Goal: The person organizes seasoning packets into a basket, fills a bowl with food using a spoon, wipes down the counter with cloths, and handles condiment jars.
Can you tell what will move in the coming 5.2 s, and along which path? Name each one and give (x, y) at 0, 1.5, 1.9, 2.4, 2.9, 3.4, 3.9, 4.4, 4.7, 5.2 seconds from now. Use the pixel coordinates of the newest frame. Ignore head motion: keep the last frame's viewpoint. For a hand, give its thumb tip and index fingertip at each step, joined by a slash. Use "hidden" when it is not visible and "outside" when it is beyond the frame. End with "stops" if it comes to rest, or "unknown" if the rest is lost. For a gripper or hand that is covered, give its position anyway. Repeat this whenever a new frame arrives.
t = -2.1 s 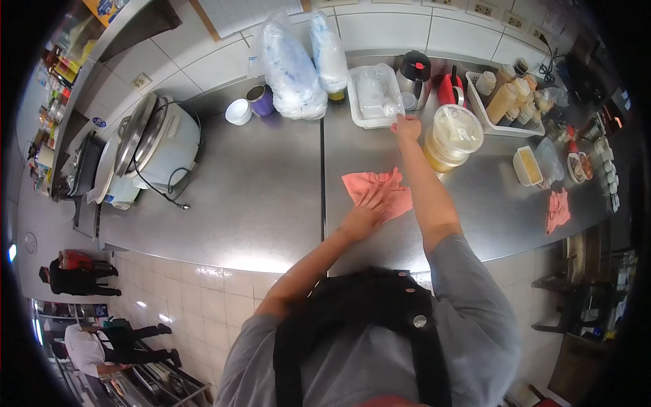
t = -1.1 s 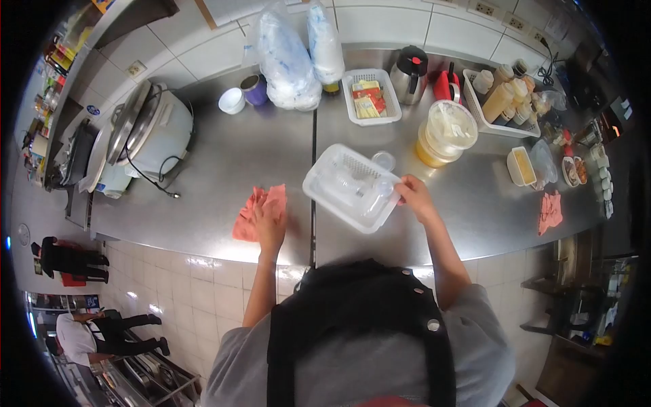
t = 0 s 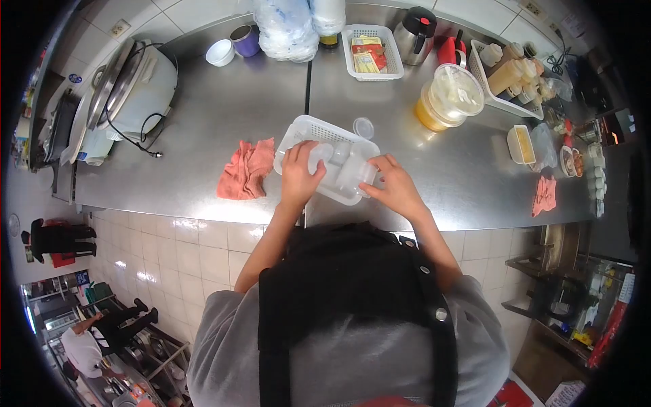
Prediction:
white plastic basket of clear cups: (328, 158) (323, 163) (323, 162) (273, 122) stops
white plastic basket of seasoning packets: (372, 53) (372, 53) (372, 58) (369, 149) (359, 166) stops
bunch of red and gold seasoning packets: (367, 61) (367, 61) (367, 61) (367, 61) (349, 172) (350, 178) (333, 170) (313, 184) (323, 180) (325, 176)
stack of small clear plastic cups: (355, 175) (288, 132) stops
left hand: (320, 161)/(317, 140) (314, 186)/(308, 167) (328, 205)/(329, 191) (263, 156)/(269, 139) (325, 183)/(331, 173) (325, 181)/(330, 171) (330, 148)/(345, 140) (310, 171)/(322, 164) (313, 166)/(331, 162) (313, 161)/(339, 158)
right hand: (363, 186)/(370, 162) (335, 133)/(324, 120) (373, 88)/(371, 76) (379, 196)/(378, 189) (355, 183)/(361, 158) (350, 186)/(356, 173) (334, 171)/(339, 147) (358, 159)/(355, 152) (341, 167)/(341, 148) (330, 186)/(332, 160)

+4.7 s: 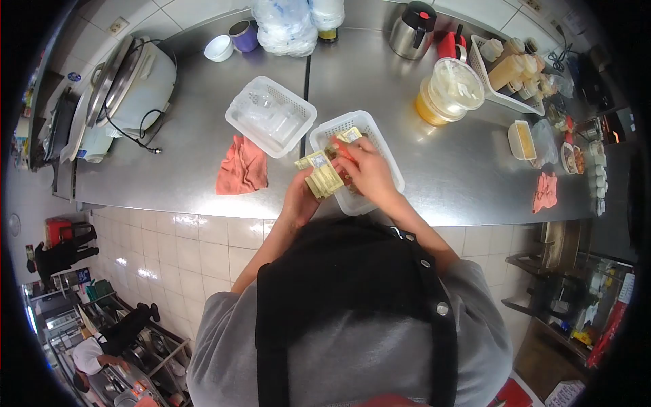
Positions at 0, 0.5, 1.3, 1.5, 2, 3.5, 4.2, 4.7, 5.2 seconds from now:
bunch of red and gold seasoning packets: (321, 174) (323, 170) (320, 175) (320, 181) (318, 185) (311, 177) (301, 188) (305, 189) (311, 182)
left hand: (311, 160)/(329, 156) (310, 155)/(337, 152) (319, 161)/(328, 151) (320, 171)/(331, 163) (321, 174)/(327, 166) (320, 166)/(329, 158) (305, 174)/(309, 163) (314, 181)/(319, 172) (312, 171)/(321, 163)
right hand: (339, 161)/(339, 142) (328, 180)/(330, 154) (327, 176)/(331, 160) (332, 175)/(332, 160) (336, 171)/(334, 154) (346, 161)/(353, 158) (350, 152)/(346, 141) (344, 150)/(346, 137) (327, 176)/(327, 161)

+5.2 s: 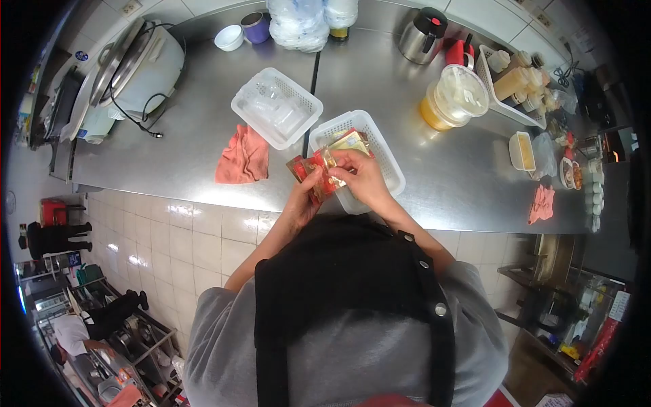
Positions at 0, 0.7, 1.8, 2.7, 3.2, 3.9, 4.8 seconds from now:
left hand: (315, 164)/(324, 157) (312, 172)/(317, 162) (312, 174)/(316, 163) (312, 175)/(317, 164) (317, 173)/(319, 162) (313, 177)/(328, 173) (311, 172)/(321, 162)
right hand: (330, 170)/(331, 155) (353, 177)/(361, 169) (355, 155)/(350, 133) (360, 156)/(351, 141) (359, 165)/(361, 155) (352, 157)/(341, 140) (368, 173)/(360, 166)

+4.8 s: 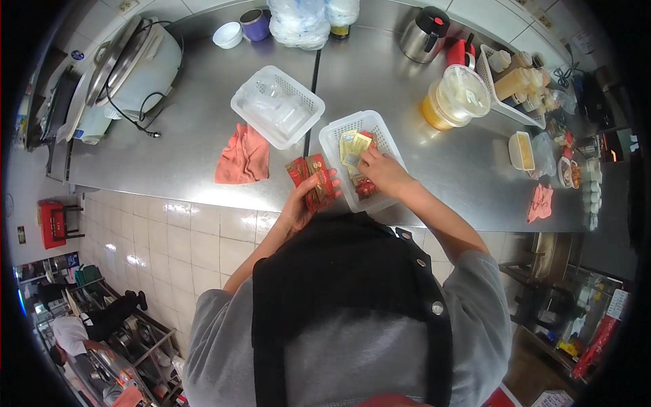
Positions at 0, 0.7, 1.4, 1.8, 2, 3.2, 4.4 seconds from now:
left hand: (314, 173)/(323, 162) (322, 173)/(326, 162) (319, 184)/(327, 179) (322, 183)/(329, 175) (317, 180)/(325, 168) stops
right hand: (370, 173)/(363, 166) (331, 175)/(335, 156) (364, 148)/(353, 140) (366, 149)/(359, 146) (369, 157)/(367, 152) (375, 182)/(370, 179) (378, 165)/(379, 155)

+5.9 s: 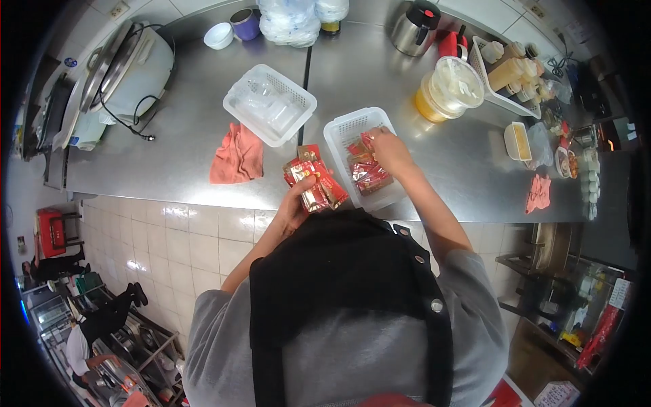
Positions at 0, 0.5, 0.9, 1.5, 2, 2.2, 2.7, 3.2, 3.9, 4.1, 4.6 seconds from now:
bunch of red and gold seasoning packets: (314, 180) (314, 180) (313, 180) (312, 180) (317, 179) (317, 181) (321, 175) (347, 148) (359, 153) (355, 161) (365, 161)
right hand: (368, 146)/(367, 138) (356, 150)/(362, 136) (366, 135)/(365, 131) (365, 152)/(357, 142) (371, 173)/(366, 167) (366, 165)/(355, 160) (372, 154)/(368, 141) (334, 172)/(356, 129) (375, 168)/(355, 130) (370, 159)/(345, 142) (379, 154)/(357, 136)

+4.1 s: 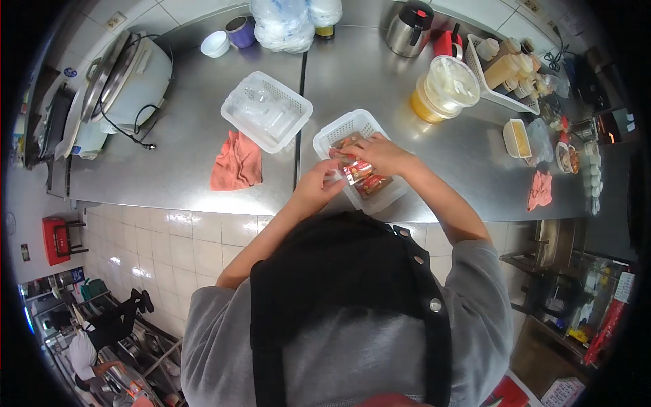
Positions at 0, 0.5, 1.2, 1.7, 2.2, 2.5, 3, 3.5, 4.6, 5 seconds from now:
white plastic basket of clear cups: (267, 112) (267, 112) (267, 112) (267, 112) (267, 112) (267, 112) (267, 112) (267, 112) (267, 111) (263, 96)
white plastic basket of seasoning packets: (360, 161) (360, 161) (360, 161) (360, 161) (360, 161) (360, 161) (360, 161) (360, 161) (358, 158) (354, 142)
bunch of red and gold seasoning packets: (352, 165) (363, 164) (364, 162) (359, 156) (356, 161) (357, 161) (360, 155) (359, 159) (360, 152) (360, 152)
left hand: (343, 179)/(337, 158) (353, 163)/(355, 152) (358, 157)/(363, 142) (346, 165)/(358, 149) (344, 148)/(353, 136) (346, 155)/(355, 146) (349, 162)/(354, 153) (343, 149)/(354, 139) (262, 130)/(263, 130) (246, 125)/(242, 134)
right hand: (367, 162)/(341, 146) (376, 157)/(354, 140) (378, 177)/(370, 164) (364, 176)/(365, 165) (364, 150)/(363, 147) (370, 154)/(366, 149) (378, 162)/(372, 159) (364, 164)/(361, 159) (388, 143)/(388, 136) (380, 144)/(383, 142)

